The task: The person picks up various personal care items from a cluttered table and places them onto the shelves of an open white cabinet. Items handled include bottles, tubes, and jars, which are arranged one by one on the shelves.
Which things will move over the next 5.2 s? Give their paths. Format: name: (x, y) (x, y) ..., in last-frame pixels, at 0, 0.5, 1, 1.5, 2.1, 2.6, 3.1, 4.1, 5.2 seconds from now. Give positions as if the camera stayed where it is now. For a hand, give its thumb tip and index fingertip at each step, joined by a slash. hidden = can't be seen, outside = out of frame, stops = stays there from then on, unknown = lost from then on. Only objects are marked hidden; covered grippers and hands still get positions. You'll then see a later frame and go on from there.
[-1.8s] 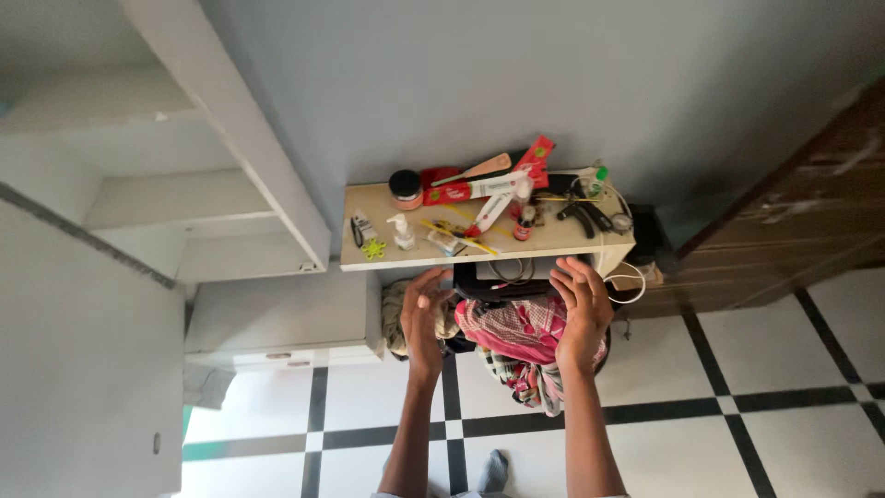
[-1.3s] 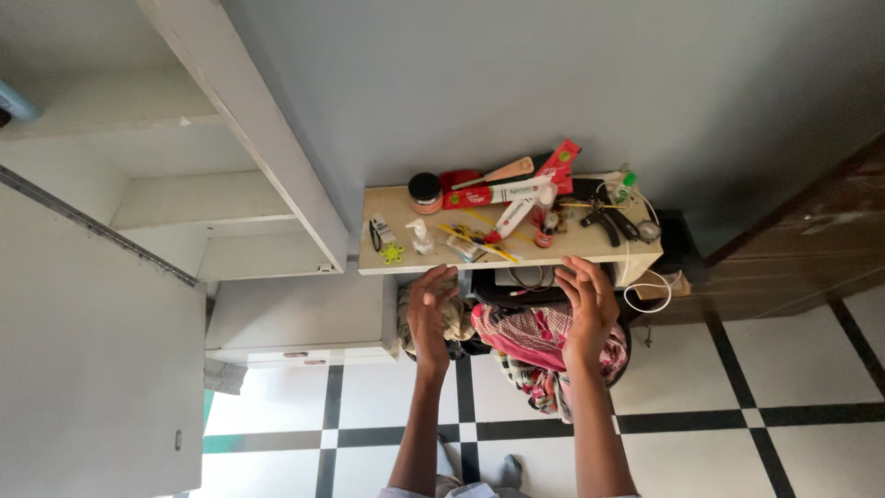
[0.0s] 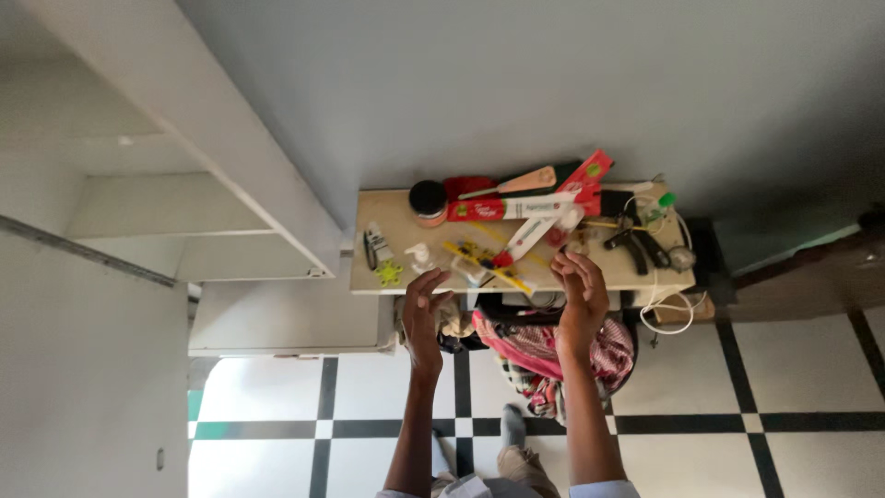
clear spray bottle with pink liquid: (564, 225) (564, 225) (557, 221) (582, 206) (393, 287) (252, 336) (168, 255) outside outside
left hand: (420, 294)/(435, 271) (499, 234)/(506, 221) (511, 214)/(515, 207) (489, 234)/(495, 218) (242, 415)/(268, 353) outside/(92, 451) outside outside outside
right hand: (570, 269)/(570, 255) (578, 233)/(589, 216) (557, 222)/(568, 206) (589, 210)/(595, 196) (381, 315)/(386, 282) (210, 386)/(219, 343) (105, 292)/(123, 250) outside outside

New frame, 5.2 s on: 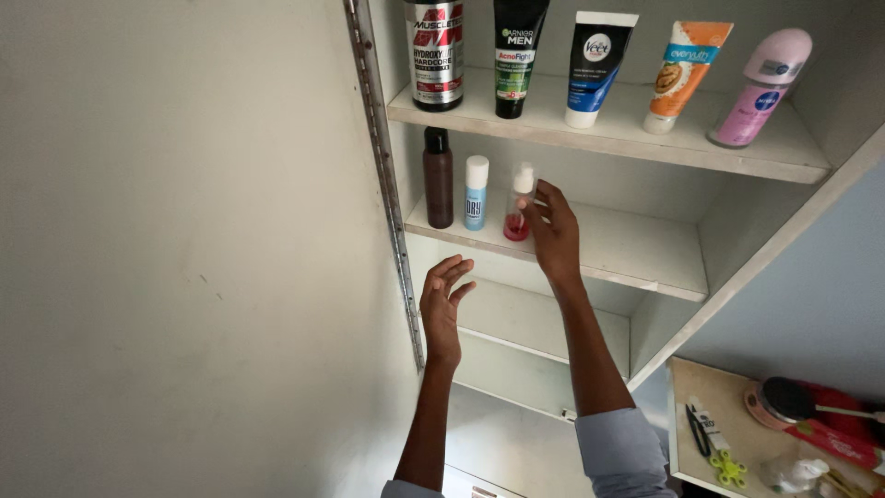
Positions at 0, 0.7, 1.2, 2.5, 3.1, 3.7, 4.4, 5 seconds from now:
clear spray bottle with pink liquid: (520, 202) (528, 219) stops
left hand: (437, 279)/(457, 258) (490, 331)/(506, 305) (619, 426)/(616, 384) outside outside outside outside outside/(804, 476)
right hand: (520, 200)/(531, 179) (648, 317)/(639, 295) (788, 399)/(764, 369) outside outside outside outside outside

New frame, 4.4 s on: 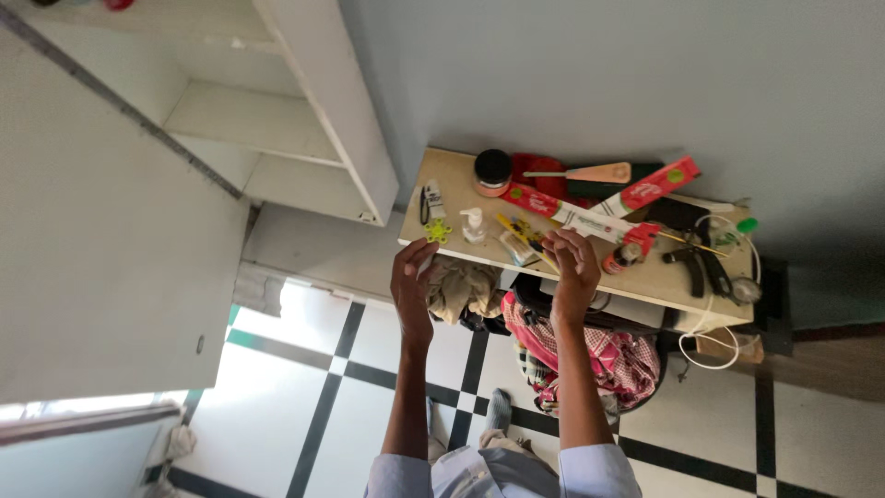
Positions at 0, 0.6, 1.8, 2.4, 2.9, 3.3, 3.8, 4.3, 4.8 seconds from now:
pink jar with black lid: (492, 172) (492, 172) (485, 167) (465, 175) (365, 158) (307, 107) (255, 38) outside outside
left hand: (407, 264)/(421, 241) (371, 220)/(393, 205) (387, 146)/(404, 139) (327, 177)/(348, 164) (224, 184)/(254, 162) (161, 145)/(191, 120) (91, 73)/(138, 48) (93, 54)/(145, 34) (98, 59)/(151, 40)
right hand: (561, 245)/(560, 233) (506, 230)/(515, 216) (468, 168)/(490, 138) (440, 184)/(465, 150) (333, 175)/(348, 131) (271, 127)/(276, 73) (193, 43)/outside (189, 7)/outside (200, 14)/outside

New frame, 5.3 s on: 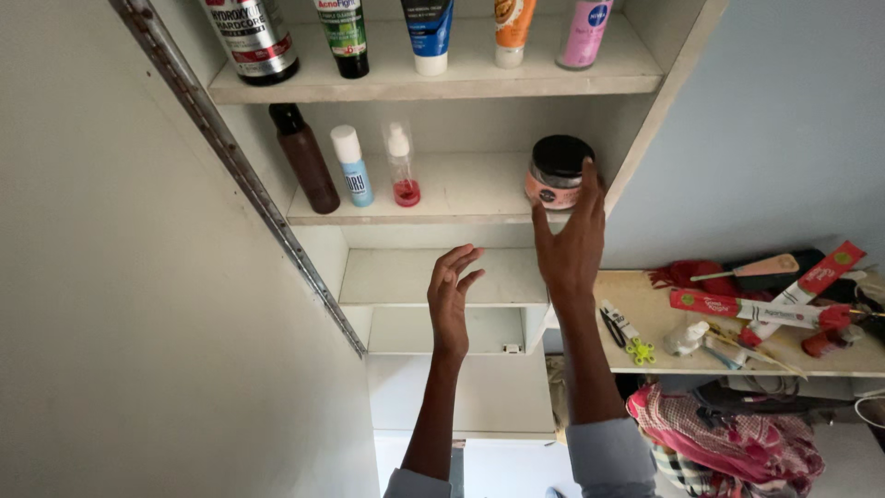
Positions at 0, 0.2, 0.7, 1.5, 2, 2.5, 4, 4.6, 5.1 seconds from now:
left hand: (449, 272)/(467, 245) (449, 278)/(467, 253) (442, 286)/(461, 259) (512, 331)/(524, 303) (714, 397)/(710, 363) (807, 395)/(798, 368) (808, 334)/(792, 327) (811, 336)/(794, 328) (775, 359)/(758, 340)
right hand: (536, 205)/(591, 161) (535, 197)/(585, 158) (535, 210)/(596, 172) (642, 325)/(659, 291) outside/(863, 369) outside (836, 355)/(839, 336) (821, 354)/(833, 337) (817, 354)/(836, 337)

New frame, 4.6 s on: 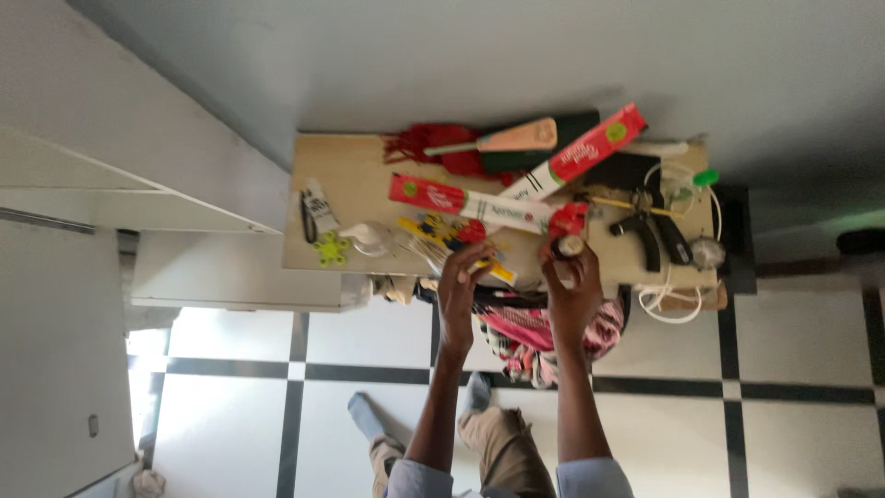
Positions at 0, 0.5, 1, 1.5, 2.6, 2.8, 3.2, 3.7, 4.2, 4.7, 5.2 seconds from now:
small dark bottle with red label: (567, 249) (474, 282) (237, 338) (131, 307) (122, 181) (134, 171) (152, 168) stops
left hand: (461, 270)/(479, 245) (310, 340)/(341, 297) (25, 457)/(80, 387) outside outside/(25, 199) outside/(37, 197) outside/(43, 197) outside/(5, 209) outside/(19, 288) (60, 418)/(99, 368) (102, 435)/(148, 376)
right hand: (546, 261)/(570, 239) (462, 294)/(491, 273) (227, 359)/(239, 329) (129, 337)/(125, 301) (104, 201)/(112, 173) (117, 194)/(122, 167) (133, 190)/(143, 166) (95, 234)/(128, 208) (101, 327)/(124, 274) (235, 419)/(248, 363) (312, 405)/(317, 373)

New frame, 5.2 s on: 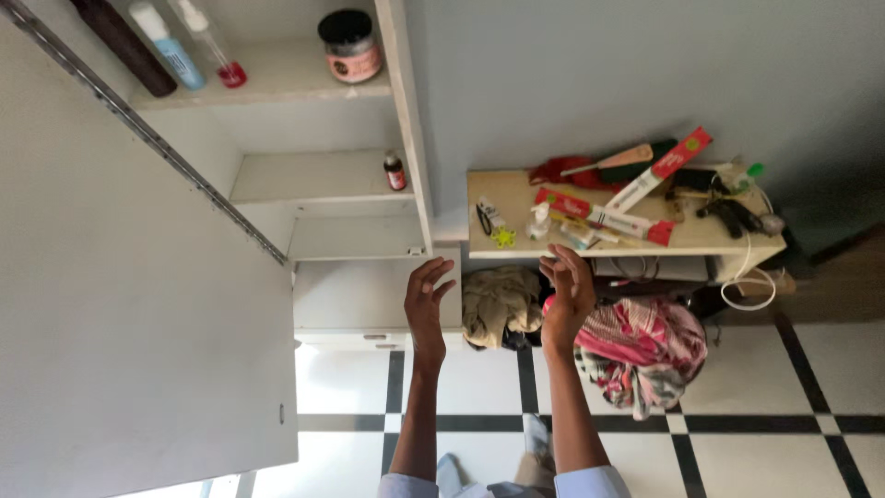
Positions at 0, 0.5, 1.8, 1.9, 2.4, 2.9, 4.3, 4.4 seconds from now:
clear pump bottle: (538, 221) (538, 221) (533, 234) (536, 231) (509, 231) (414, 260) (323, 166) (315, 163)
left hand: (427, 280)/(439, 259) (498, 270)/(502, 254) (475, 246)/(481, 236) (474, 246)/(480, 235) (431, 262)/(437, 243) (313, 331)/(326, 296) (210, 208)/(230, 186) (201, 206)/(219, 182)
right hand: (562, 267)/(560, 250) (598, 253)/(604, 234) (522, 242)/(539, 220) (524, 240)/(544, 218) (500, 251)/(521, 220) (404, 288)/(423, 248) (306, 188)/(328, 151) (296, 183)/(319, 148)

